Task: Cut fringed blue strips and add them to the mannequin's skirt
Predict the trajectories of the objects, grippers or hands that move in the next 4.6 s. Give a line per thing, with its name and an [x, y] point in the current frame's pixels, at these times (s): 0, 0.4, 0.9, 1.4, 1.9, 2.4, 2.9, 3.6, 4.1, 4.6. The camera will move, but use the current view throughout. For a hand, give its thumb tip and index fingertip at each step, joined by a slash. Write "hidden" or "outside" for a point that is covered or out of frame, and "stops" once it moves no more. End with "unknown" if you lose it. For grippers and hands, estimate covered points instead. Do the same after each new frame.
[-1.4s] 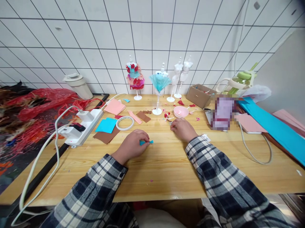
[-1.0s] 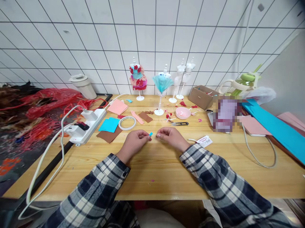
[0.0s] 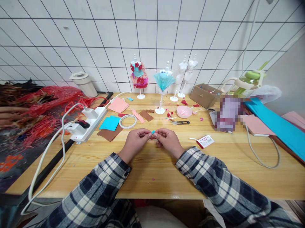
small pleated blue paper fan: [153, 132] [153, 131] [157, 145] [151, 139] [155, 138] [156, 147] [146, 143] [146, 144] [145, 132] [153, 129]
left hand: [154, 135]/[153, 135] [152, 132]/[151, 133] [155, 144]/[156, 146] [150, 140]/[150, 142] [153, 139]/[154, 140] [153, 146]/[152, 149] [154, 137]/[154, 139] [152, 139]/[154, 141] [150, 133]/[146, 135] [152, 135]/[150, 133]
right hand: [152, 134]/[154, 136] [153, 137]/[153, 136] [158, 140]/[157, 141] [156, 140]/[156, 141] [153, 139]/[154, 139] [157, 142]/[157, 144] [156, 138]/[157, 140] [154, 139]/[155, 138] [155, 142]/[153, 127] [156, 133]/[159, 132]

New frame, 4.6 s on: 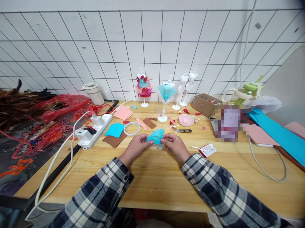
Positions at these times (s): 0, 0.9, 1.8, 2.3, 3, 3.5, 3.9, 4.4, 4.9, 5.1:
small pleated blue paper fan: [156, 137] [157, 134] [163, 147] [158, 137] [157, 136] [162, 146] [160, 137] [156, 139] [156, 142] [156, 143]
left hand: [155, 142]/[153, 140] [157, 141]/[156, 137] [162, 156]/[162, 153] [157, 146]/[157, 143] [154, 144]/[154, 140] [158, 151]/[158, 149] [156, 147]/[155, 141] [159, 148]/[157, 138] [159, 147]/[158, 142] [154, 142]/[155, 142]
right hand: [160, 140]/[162, 140] [160, 140]/[159, 140] [159, 142]/[158, 140] [164, 141]/[164, 130] [163, 143]/[161, 130] [161, 140]/[161, 139] [159, 145]/[159, 135] [158, 144]/[158, 136] [158, 145]/[158, 135] [158, 147]/[155, 140]

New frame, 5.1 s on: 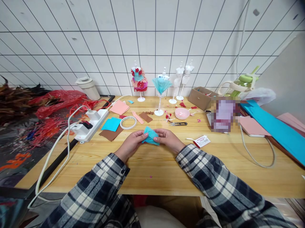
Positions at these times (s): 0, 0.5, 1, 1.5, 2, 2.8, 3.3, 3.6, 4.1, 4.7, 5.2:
small pleated blue paper fan: [151, 136] [154, 137] [157, 137] [160, 140] [150, 128] [171, 116] [166, 91] [162, 94] [164, 95] [164, 95] [162, 97]
white mini mannequin with blue skirt: [162, 87] [162, 87] [162, 87] [162, 87] [162, 87] [160, 84] [162, 80] [158, 80] [158, 86] [161, 85] [160, 84]
left hand: [149, 135]/[151, 135] [154, 143]/[154, 140] [154, 145]/[155, 143] [152, 144]/[153, 135] [147, 135]/[147, 137] [164, 95]/[160, 92] [160, 107]/[158, 103] [161, 109]/[158, 105] [162, 107]/[159, 108] [163, 104]/[159, 107] [163, 102]/[158, 104]
right hand: [153, 139]/[150, 133] [157, 130]/[155, 131] [155, 133]/[157, 135] [158, 129]/[159, 130] [154, 136]/[154, 136] [166, 121]/[165, 124] [163, 98]/[164, 100] [158, 102]/[161, 104] [161, 102]/[163, 103] [161, 100]/[164, 102] [160, 103]/[161, 106]

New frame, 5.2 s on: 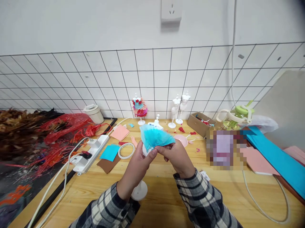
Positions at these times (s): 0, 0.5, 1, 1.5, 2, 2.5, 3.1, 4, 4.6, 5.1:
small pleated blue paper fan: [157, 139] [155, 136] [154, 139] [160, 144] [134, 136] [164, 117] [163, 116] stops
white mini mannequin with blue skirt: [150, 144] [152, 142] [150, 144] [155, 148] [133, 140] [161, 119] stops
folded blue tissue paper sheet: [110, 152] [110, 152] [110, 152] [110, 152] [110, 152] [110, 152] [110, 152] [109, 148] [142, 171] [153, 162]
left hand: [157, 148]/[154, 144] [154, 146]/[153, 150] [154, 150]/[151, 153] [160, 157]/[157, 151] [145, 145]/[141, 146] [145, 177]/[149, 175] [129, 162]/[133, 160] [111, 153]/[111, 147] [145, 171]/[142, 163] [144, 165]/[144, 163]
right hand: [154, 148]/[156, 146] [157, 144]/[155, 142] [165, 136]/[169, 129] [172, 133]/[177, 124] [140, 166]/[138, 165] [159, 134]/[157, 135] [161, 135]/[162, 129] [153, 168]/[151, 159] [149, 170]/[148, 160] [166, 155]/[163, 153]

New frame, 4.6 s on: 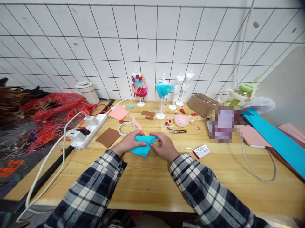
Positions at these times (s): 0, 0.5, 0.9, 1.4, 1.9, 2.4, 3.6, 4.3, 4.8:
folded blue tissue paper sheet: [143, 145] [155, 136] [145, 143] [152, 144] [149, 148] [143, 147] stops
black thread snips: [179, 131] [179, 131] [179, 131] [179, 131] [179, 131] [174, 131] [154, 145] stops
left hand: [147, 145]/[143, 139] [145, 140]/[145, 139] [142, 132]/[140, 136] [147, 143]/[147, 139] [146, 145]/[147, 146] [144, 145]/[148, 140] [143, 140]/[140, 124] [146, 145]/[142, 124] [147, 144]/[143, 124]
right hand: [151, 144]/[149, 135] [169, 128]/[165, 128] [150, 147]/[147, 135] [157, 140]/[154, 138] [163, 135]/[162, 135] [179, 134]/[175, 133] [155, 141]/[157, 153] stops

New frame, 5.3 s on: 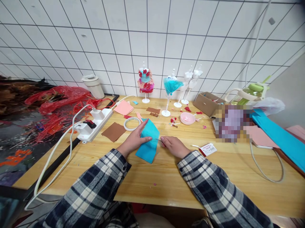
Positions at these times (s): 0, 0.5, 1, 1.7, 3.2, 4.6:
folded blue tissue paper sheet: [149, 141] [149, 142] [150, 143] [151, 144] [154, 147] [155, 149]
left hand: [153, 139]/[148, 119] [154, 140]/[149, 120] [155, 142]/[150, 121] [156, 142]/[151, 122] [160, 147]/[154, 126] [161, 149]/[158, 129]

